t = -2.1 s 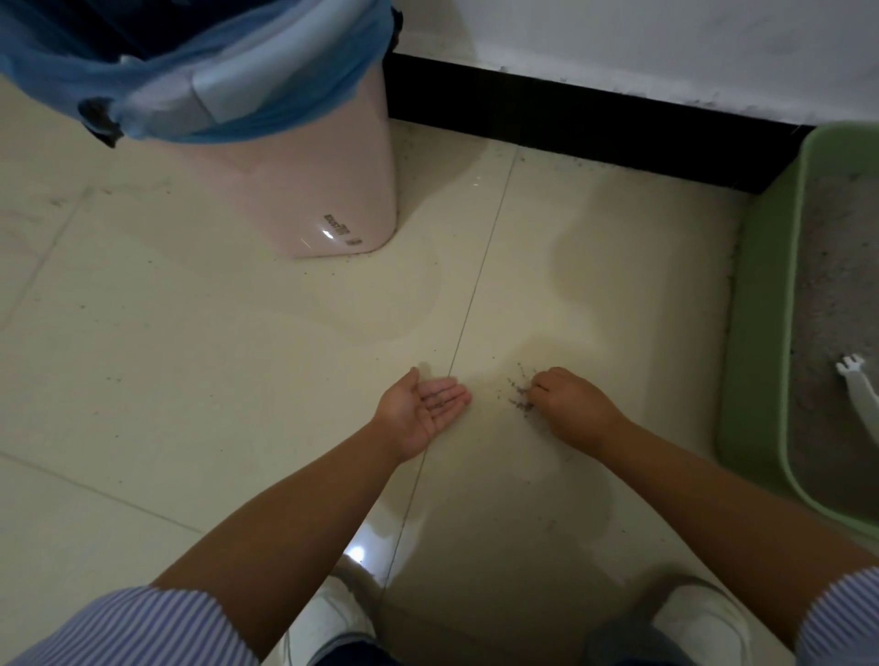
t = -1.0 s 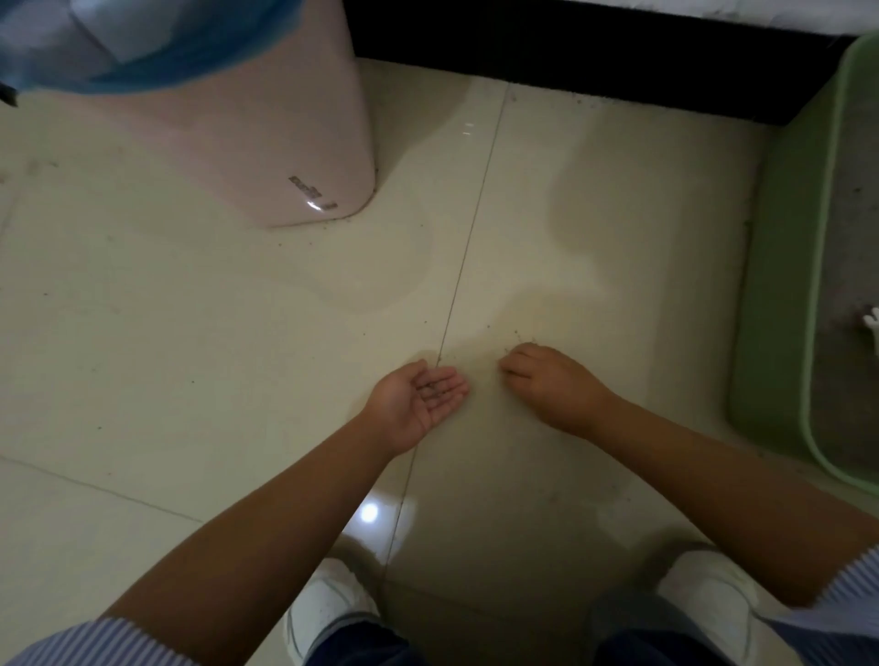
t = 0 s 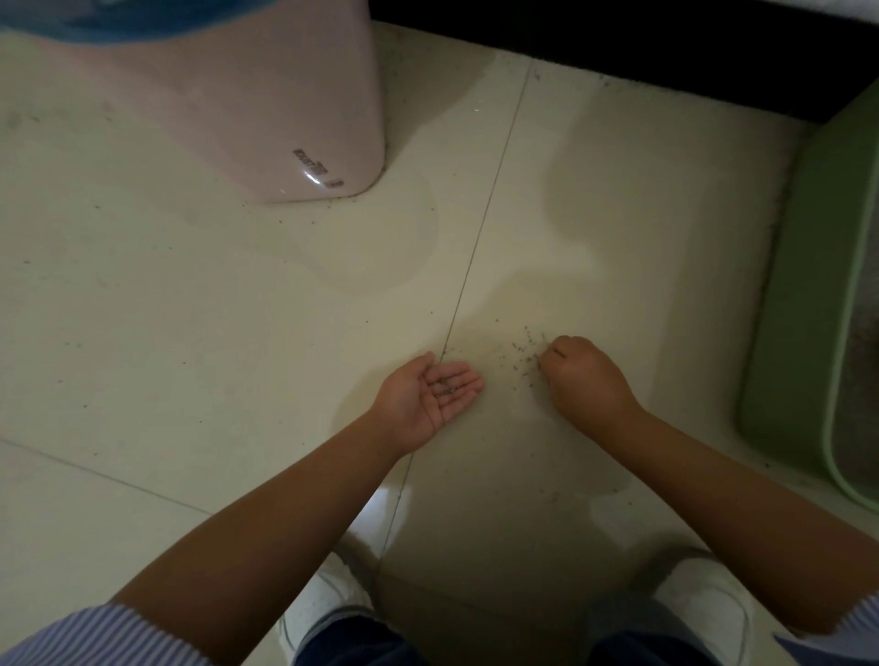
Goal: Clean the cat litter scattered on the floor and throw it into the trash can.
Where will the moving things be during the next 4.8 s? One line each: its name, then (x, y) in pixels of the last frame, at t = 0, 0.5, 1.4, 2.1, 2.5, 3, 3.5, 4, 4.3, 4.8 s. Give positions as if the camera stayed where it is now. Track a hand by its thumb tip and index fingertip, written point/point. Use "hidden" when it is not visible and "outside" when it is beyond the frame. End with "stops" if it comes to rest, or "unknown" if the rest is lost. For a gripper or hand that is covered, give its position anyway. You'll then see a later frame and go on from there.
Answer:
right hand: (572, 379)/(561, 397) (510, 357)/(506, 361) (565, 382)/(559, 373) (574, 401)/(567, 387) (486, 387)/(480, 382) (547, 376)/(545, 375) (562, 373)/(563, 354) (575, 355)/(566, 361) (554, 355)/(550, 363) (561, 380)/(564, 360)

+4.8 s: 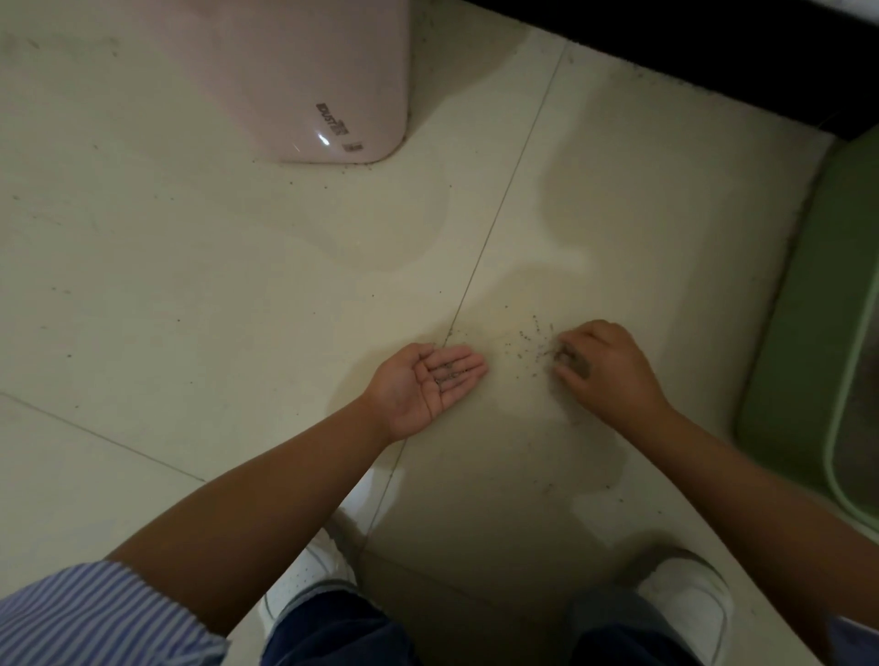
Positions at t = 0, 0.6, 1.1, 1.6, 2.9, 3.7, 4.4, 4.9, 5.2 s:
grey cat litter granules: (448, 372) (447, 372) (446, 376) (444, 373) (447, 372) (445, 372) (423, 370) (363, 376) (424, 384)
left hand: (436, 353)/(479, 367) (436, 353)/(476, 364) (438, 354)/(480, 365) (440, 352)/(478, 362) (426, 340)/(477, 358) (430, 342)/(478, 359) (408, 340)/(455, 352) (350, 348)/(396, 355) (411, 355)/(454, 366)
right hand: (564, 373)/(569, 353) (574, 361)/(565, 367) (533, 353)/(529, 352) (560, 357)/(555, 355) (502, 370)/(499, 366) (582, 365)/(575, 365) (524, 370)/(519, 348) (451, 376)/(482, 337) (520, 369)/(553, 328)

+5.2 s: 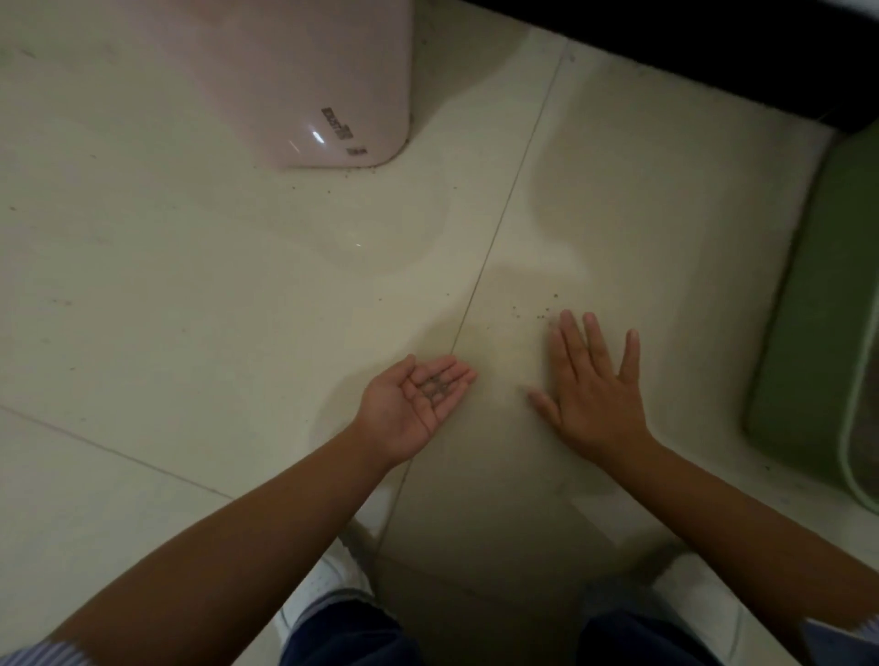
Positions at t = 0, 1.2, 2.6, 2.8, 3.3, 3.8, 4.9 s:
grey cat litter granules: (434, 387) (441, 393) (472, 386) (473, 387) (471, 388) (473, 385) (480, 353)
left hand: (420, 358)/(464, 368) (429, 362)/(475, 373) (458, 358)/(506, 372) (458, 357)/(507, 368) (461, 361)/(507, 376) (459, 356)/(508, 370) (465, 321)/(511, 338)
right hand: (530, 370)/(561, 328) (505, 325)/(508, 332) (585, 368)/(577, 376) (558, 364)/(551, 361) (576, 360)/(580, 354) (582, 355)/(587, 362) (575, 352)/(567, 359)

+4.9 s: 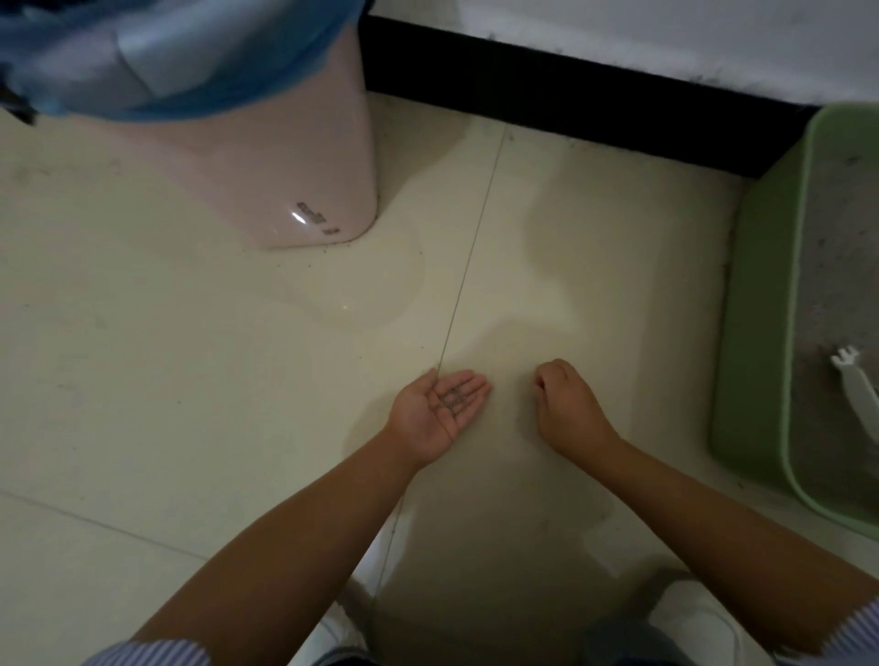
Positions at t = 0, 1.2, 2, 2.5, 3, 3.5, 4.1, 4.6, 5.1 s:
grey cat litter granules: (455, 400) (446, 402) (412, 416) (402, 418) (447, 425) (445, 424) (458, 426) (445, 434) (444, 438)
left hand: (439, 371)/(481, 383) (430, 369)/(475, 383) (401, 391)/(445, 396) (400, 403)/(428, 401) (436, 400)/(475, 409) (432, 394)/(477, 408) (444, 399)/(483, 412) (436, 409)/(471, 421) (434, 408)/(472, 425)
right hand: (542, 390)/(536, 398) (573, 473)/(552, 432) (531, 419)/(528, 410) (528, 423)/(543, 393) (566, 412)/(560, 392) (568, 401)/(565, 401) (530, 396)/(526, 404) (574, 427)/(564, 417) (599, 436)/(573, 423)

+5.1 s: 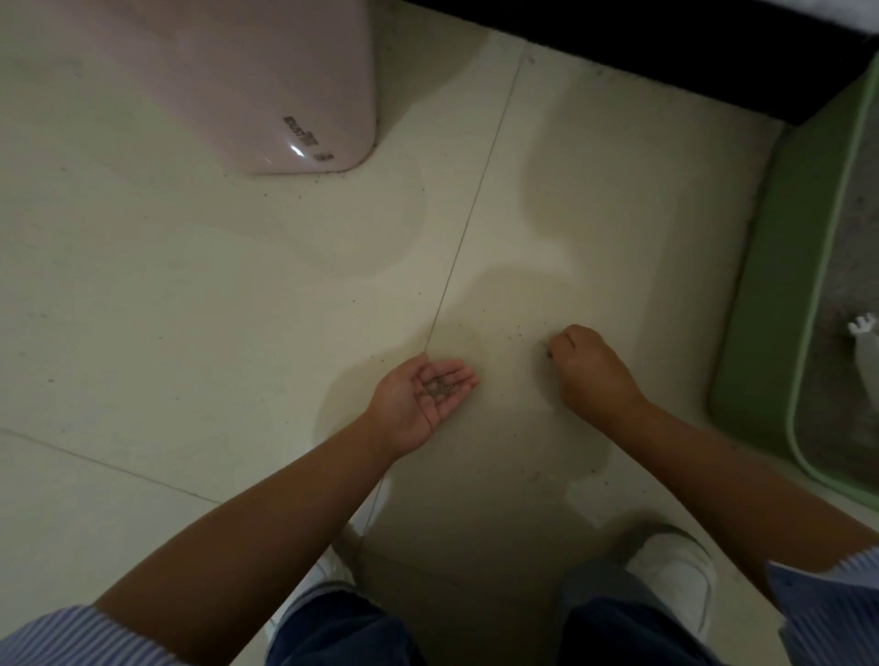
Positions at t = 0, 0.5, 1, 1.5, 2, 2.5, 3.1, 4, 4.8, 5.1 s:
grey cat litter granules: (439, 387) (461, 400) (451, 399) (462, 392) (364, 398) (311, 405) (391, 395) (427, 392) (449, 393) (427, 394)
left hand: (430, 357)/(470, 375) (456, 372)/(493, 391) (444, 373)/(480, 389) (454, 362)/(497, 380) (354, 366)/(393, 376) (298, 375)/(337, 378) (376, 366)/(413, 376) (416, 367)/(458, 379) (438, 367)/(474, 377) (420, 369)/(454, 380)
right hand: (597, 393)/(573, 379) (560, 357)/(564, 350) (580, 378)/(569, 376) (528, 372)/(532, 374) (498, 348)/(513, 303) (373, 415)/(385, 376) (521, 354)/(534, 329) (520, 341)/(527, 338) (515, 348)/(514, 344) (510, 325)/(506, 323)

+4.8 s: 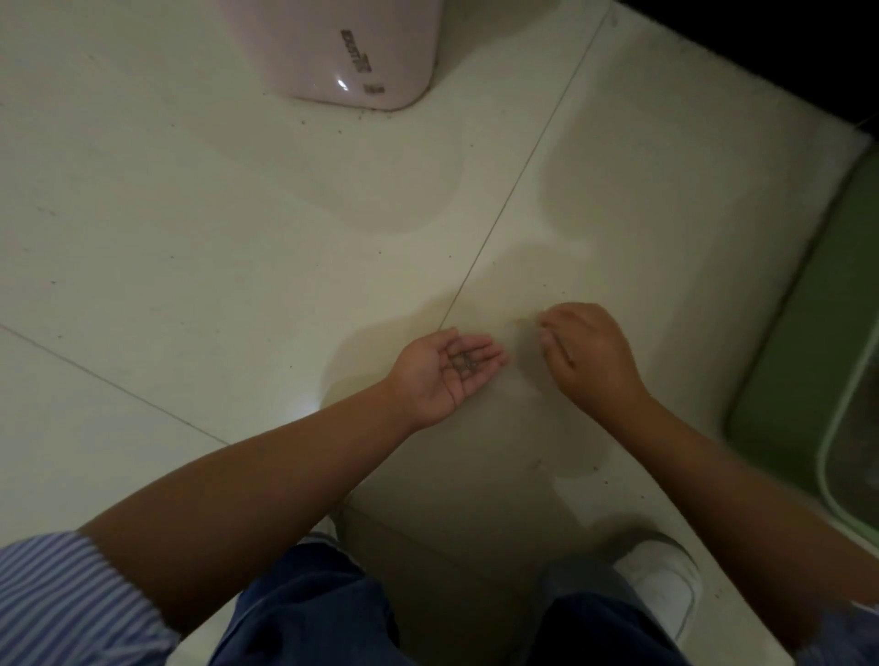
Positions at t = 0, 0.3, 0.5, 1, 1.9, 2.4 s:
grey cat litter granules: (464, 364) (441, 361) (440, 363) (440, 361) outside hidden
left hand: (457, 336)/(494, 352) (438, 335)/(473, 351) (436, 336)/(470, 350) (434, 334)/(471, 350) outside unknown
right hand: (543, 329)/(540, 325) (539, 305)/(534, 303) (568, 355)/(552, 338) (566, 332)/(548, 327) outside outside

